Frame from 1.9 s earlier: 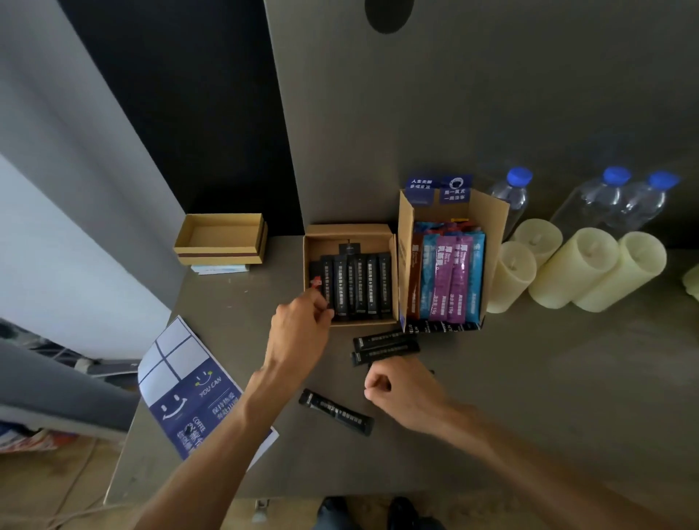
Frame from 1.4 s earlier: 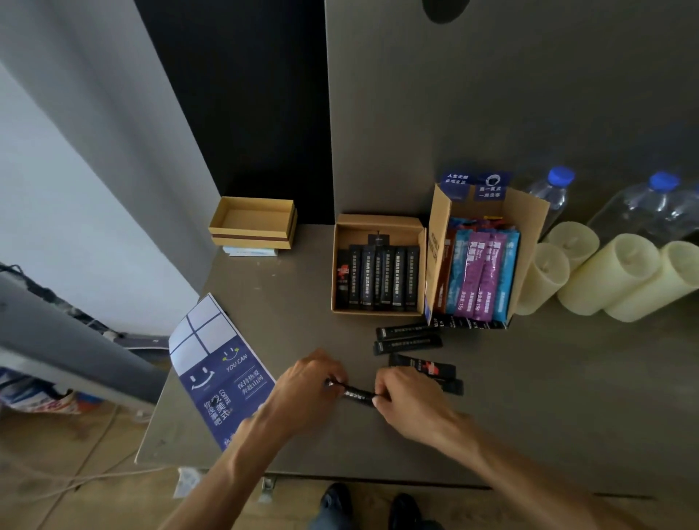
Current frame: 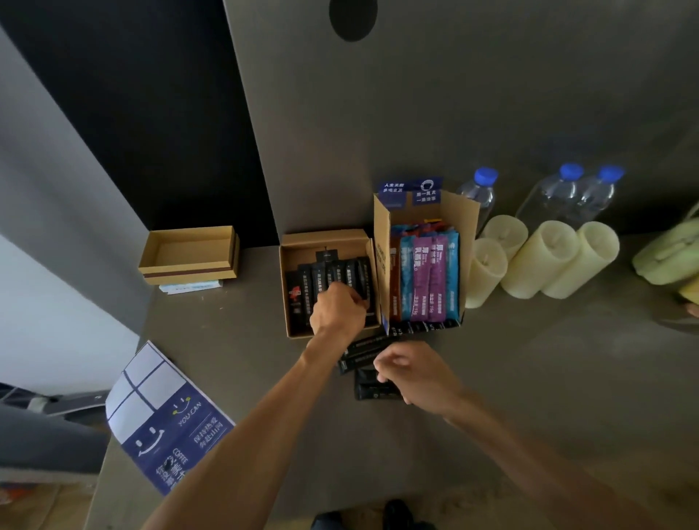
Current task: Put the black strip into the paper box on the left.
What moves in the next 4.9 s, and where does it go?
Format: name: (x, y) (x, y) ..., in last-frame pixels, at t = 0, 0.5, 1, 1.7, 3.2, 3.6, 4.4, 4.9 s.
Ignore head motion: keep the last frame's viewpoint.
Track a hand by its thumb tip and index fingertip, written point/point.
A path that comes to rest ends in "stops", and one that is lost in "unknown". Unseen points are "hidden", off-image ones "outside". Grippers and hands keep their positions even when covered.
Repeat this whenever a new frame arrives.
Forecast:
black stick packet with red mark: (370, 376) (370, 376) (370, 376) (370, 376) (297, 298) stops
black stick packet with white text: (362, 358) (362, 358) (362, 358) (362, 358) (362, 358) (362, 358) (375, 356) (359, 371)
left hand: (363, 299)/(362, 300) (365, 303)/(358, 303) (359, 303)/(357, 269) (370, 312)/(367, 297) (286, 347)/(286, 310) (287, 348)/(284, 310) (353, 361)/(350, 354) (332, 377)/(332, 377)
right hand: (379, 359)/(374, 369) (379, 351)/(375, 358) (384, 352)/(379, 360) (409, 367)/(406, 370) (299, 275)/(294, 272) (291, 286)/(290, 261) (396, 361)/(395, 357) (380, 357)/(378, 351)

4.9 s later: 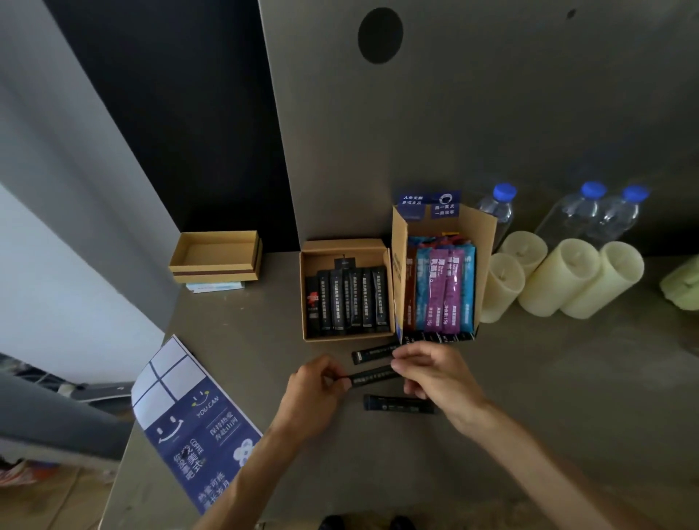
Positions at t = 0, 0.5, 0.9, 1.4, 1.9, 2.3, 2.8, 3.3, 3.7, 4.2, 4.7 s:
black stick packet with white text: (372, 376) (352, 345) (330, 294) (328, 299) (329, 299) (338, 300) (338, 300) (338, 300) (338, 300) hidden hidden
black stick packet with white text: (376, 353) (376, 353) (376, 353) (376, 353) (376, 353) (376, 353) (388, 361) (360, 381) (361, 360) (337, 312) (338, 284)
left hand: (345, 381)/(346, 381) (335, 367)/(341, 367) (294, 337)/(305, 312) (303, 344)/(307, 314) (306, 345)/(307, 313) (329, 360)/(339, 348) (364, 368)/(368, 361) (353, 390)/(348, 385) (355, 373)/(361, 370) (332, 329)/(338, 329) (346, 306)/(344, 309)
right hand: (393, 364)/(392, 358) (364, 319)/(356, 316) (335, 265)/(329, 264) (329, 277)/(322, 271) (325, 275)/(324, 263) (357, 312)/(353, 309) (413, 366)/(412, 372) (381, 366)/(383, 362) (364, 347)/(363, 343) (363, 325)/(360, 318) (382, 354)/(378, 350)

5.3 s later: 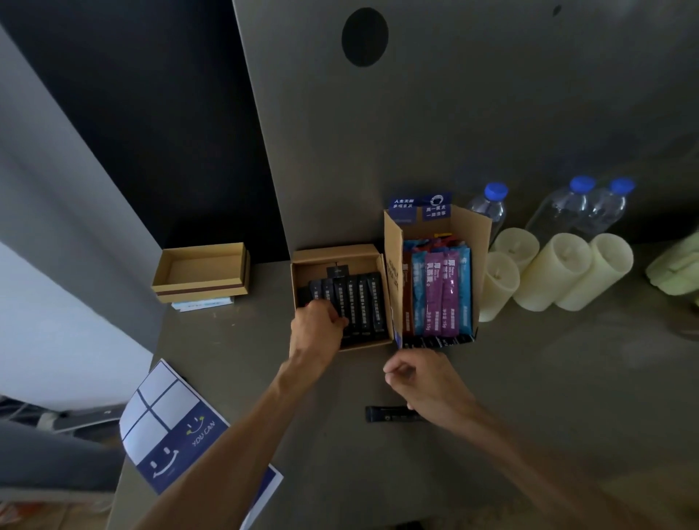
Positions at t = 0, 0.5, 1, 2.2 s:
black stick packet with white text: (329, 296) (331, 312) stops
black stick packet: (398, 414) (407, 415) (397, 399) (350, 327)
left hand: (345, 318)/(341, 322) (386, 414)/(386, 403) (381, 410)/(373, 411) (350, 328)/(350, 329)
right hand: (387, 375)/(384, 376) (424, 406)/(422, 397) (419, 379)/(414, 376) (392, 313)/(386, 315)

